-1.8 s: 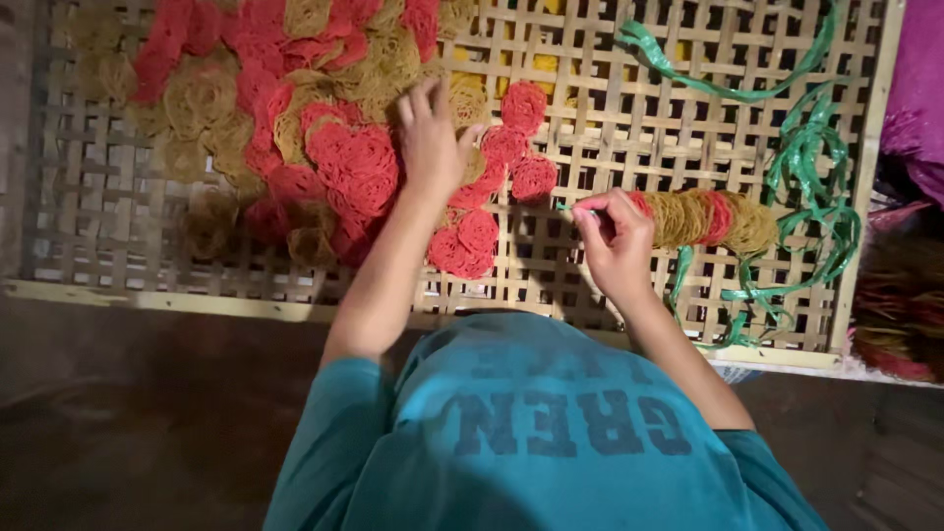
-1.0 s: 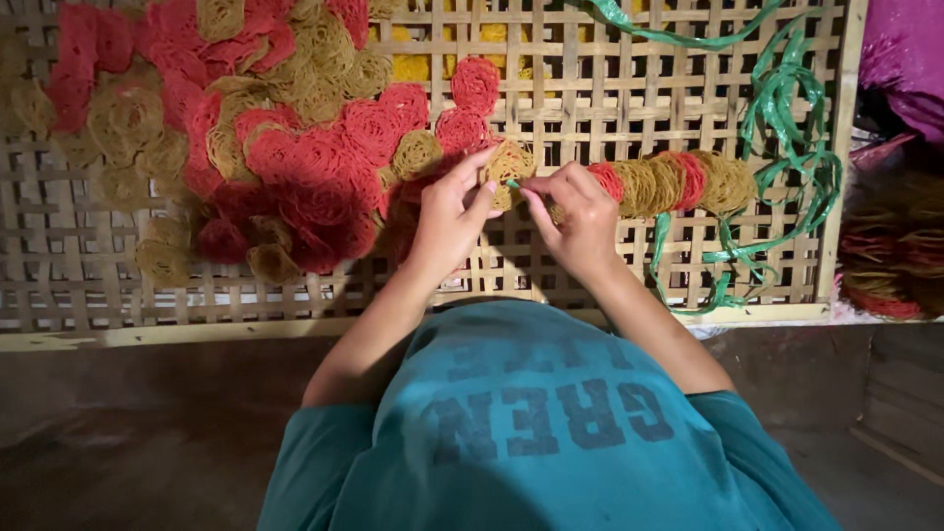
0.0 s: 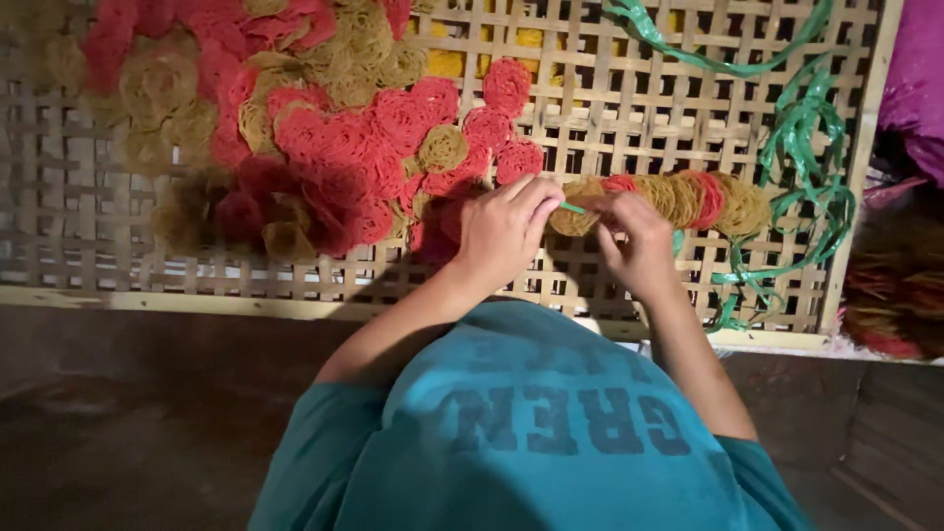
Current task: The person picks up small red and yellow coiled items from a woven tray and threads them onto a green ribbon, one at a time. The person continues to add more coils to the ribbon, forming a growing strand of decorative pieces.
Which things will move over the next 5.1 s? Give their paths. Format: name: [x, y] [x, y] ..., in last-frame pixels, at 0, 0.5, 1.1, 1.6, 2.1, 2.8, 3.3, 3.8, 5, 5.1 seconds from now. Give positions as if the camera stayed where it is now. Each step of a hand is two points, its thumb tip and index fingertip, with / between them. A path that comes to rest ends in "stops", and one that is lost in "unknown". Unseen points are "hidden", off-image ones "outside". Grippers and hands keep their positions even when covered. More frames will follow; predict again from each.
green plastic ribbon: [574, 208] [586, 190] [548, 193] [557, 192] [557, 197] [558, 202] [562, 199] [564, 201] [593, 207] [592, 203]
yellow coil: [443, 149] [435, 142] [525, 180] [542, 192] [550, 191] [551, 196] [553, 195] [557, 193] [597, 216] [598, 218]
left hand: [556, 199]/[557, 198] [509, 162]/[498, 111] [490, 179]/[505, 163] [513, 191]/[531, 171] [521, 196]/[538, 168] [525, 204]/[540, 174] [532, 204]/[546, 174] [532, 202]/[547, 172] [576, 195]/[577, 190] [579, 188]/[580, 183]
right hand: [599, 225]/[590, 200] [594, 191]/[587, 193] [552, 201]/[558, 188] [563, 198]/[569, 189] [553, 203]/[563, 194] [552, 205]/[563, 195] [561, 203]/[572, 190] [565, 201]/[576, 197] [630, 211]/[621, 203] [631, 213]/[619, 207]

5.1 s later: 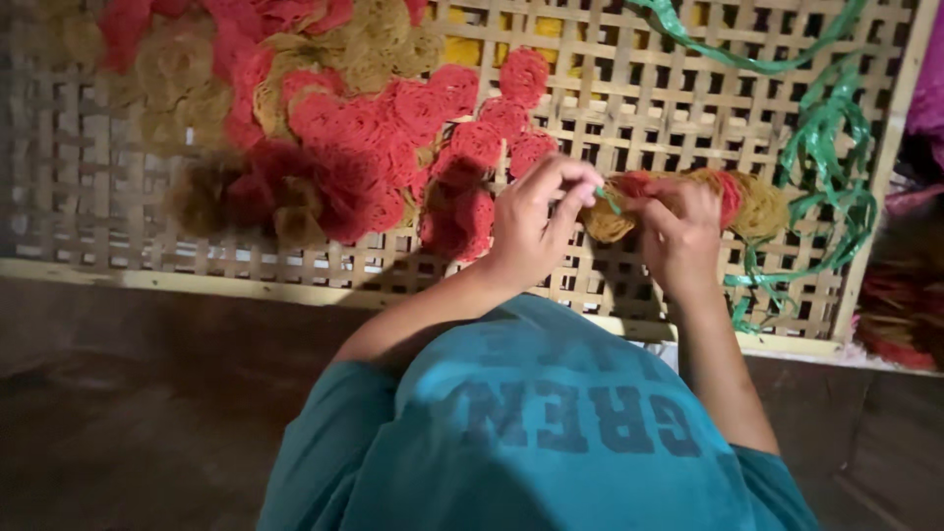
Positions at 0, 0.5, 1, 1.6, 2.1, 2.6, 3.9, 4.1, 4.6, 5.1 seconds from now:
green plastic ribbon: [606, 198] [612, 197] [557, 203] [536, 194] [552, 193] [570, 195] [553, 186] [535, 192] [547, 183] [547, 182]
yellow coil: [608, 215] [606, 195] [606, 195] [606, 195] [606, 195] hidden hidden hidden hidden hidden
small yellow coil: hidden hidden [470, 198] [501, 173] [546, 174] [589, 200] hidden hidden hidden hidden
large yellow coil: hidden hidden hidden hidden hidden hidden [453, 108] [497, 158] [526, 175] [532, 177]
left hand: [594, 183]/[595, 178] [496, 181]/[487, 156] [466, 186]/[458, 159] [487, 175]/[493, 159] [529, 188]/[538, 165] [545, 192]/[553, 180] [428, 102]/[430, 90] [465, 157]/[476, 146] [503, 180]/[515, 164] [517, 184]/[517, 163]
right hand: [642, 210]/[631, 204] [619, 202]/[607, 203] [566, 209]/[559, 195] [545, 204]/[550, 196] [551, 197]/[558, 187] [611, 209]/[608, 197] [569, 196]/[561, 191] [555, 202]/[552, 187] [557, 193]/[562, 183] [557, 194]/[563, 183]

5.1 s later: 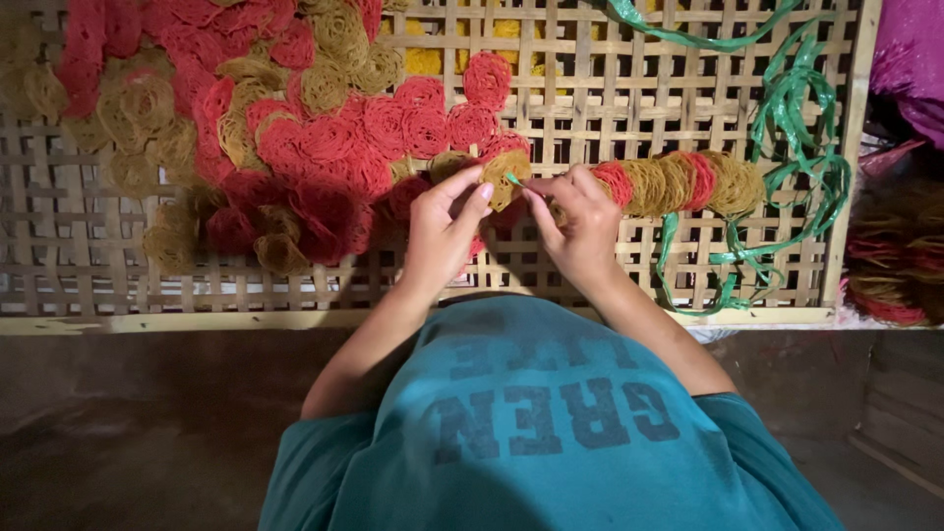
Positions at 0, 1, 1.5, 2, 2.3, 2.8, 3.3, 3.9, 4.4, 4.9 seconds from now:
green plastic ribbon: [516, 181] [531, 184] [526, 187] [545, 190] [534, 192] [564, 181] [579, 207] [540, 208] [541, 212] [561, 212]
large yellow coil: [503, 178] [516, 181] [515, 181] [506, 178] [517, 177] [542, 221] [536, 209] [539, 201] [542, 199] [537, 218]
left hand: [488, 187]/[487, 166] [508, 196]/[511, 164] [510, 198]/[510, 165] [496, 189]/[500, 162] [512, 193]/[512, 165] [525, 198]/[522, 161] [527, 211]/[528, 186] [521, 213]/[525, 184] [526, 212]/[529, 182] [523, 211]/[528, 202]
right hand: [528, 192]/[531, 181] [542, 196]/[545, 185] [534, 195]/[537, 188] [541, 191]/[541, 183] [538, 187]/[540, 189] [559, 177]/[555, 180] [579, 205]/[578, 198] [550, 211]/[556, 207] [544, 215]/[551, 209] [552, 215]/[552, 194]

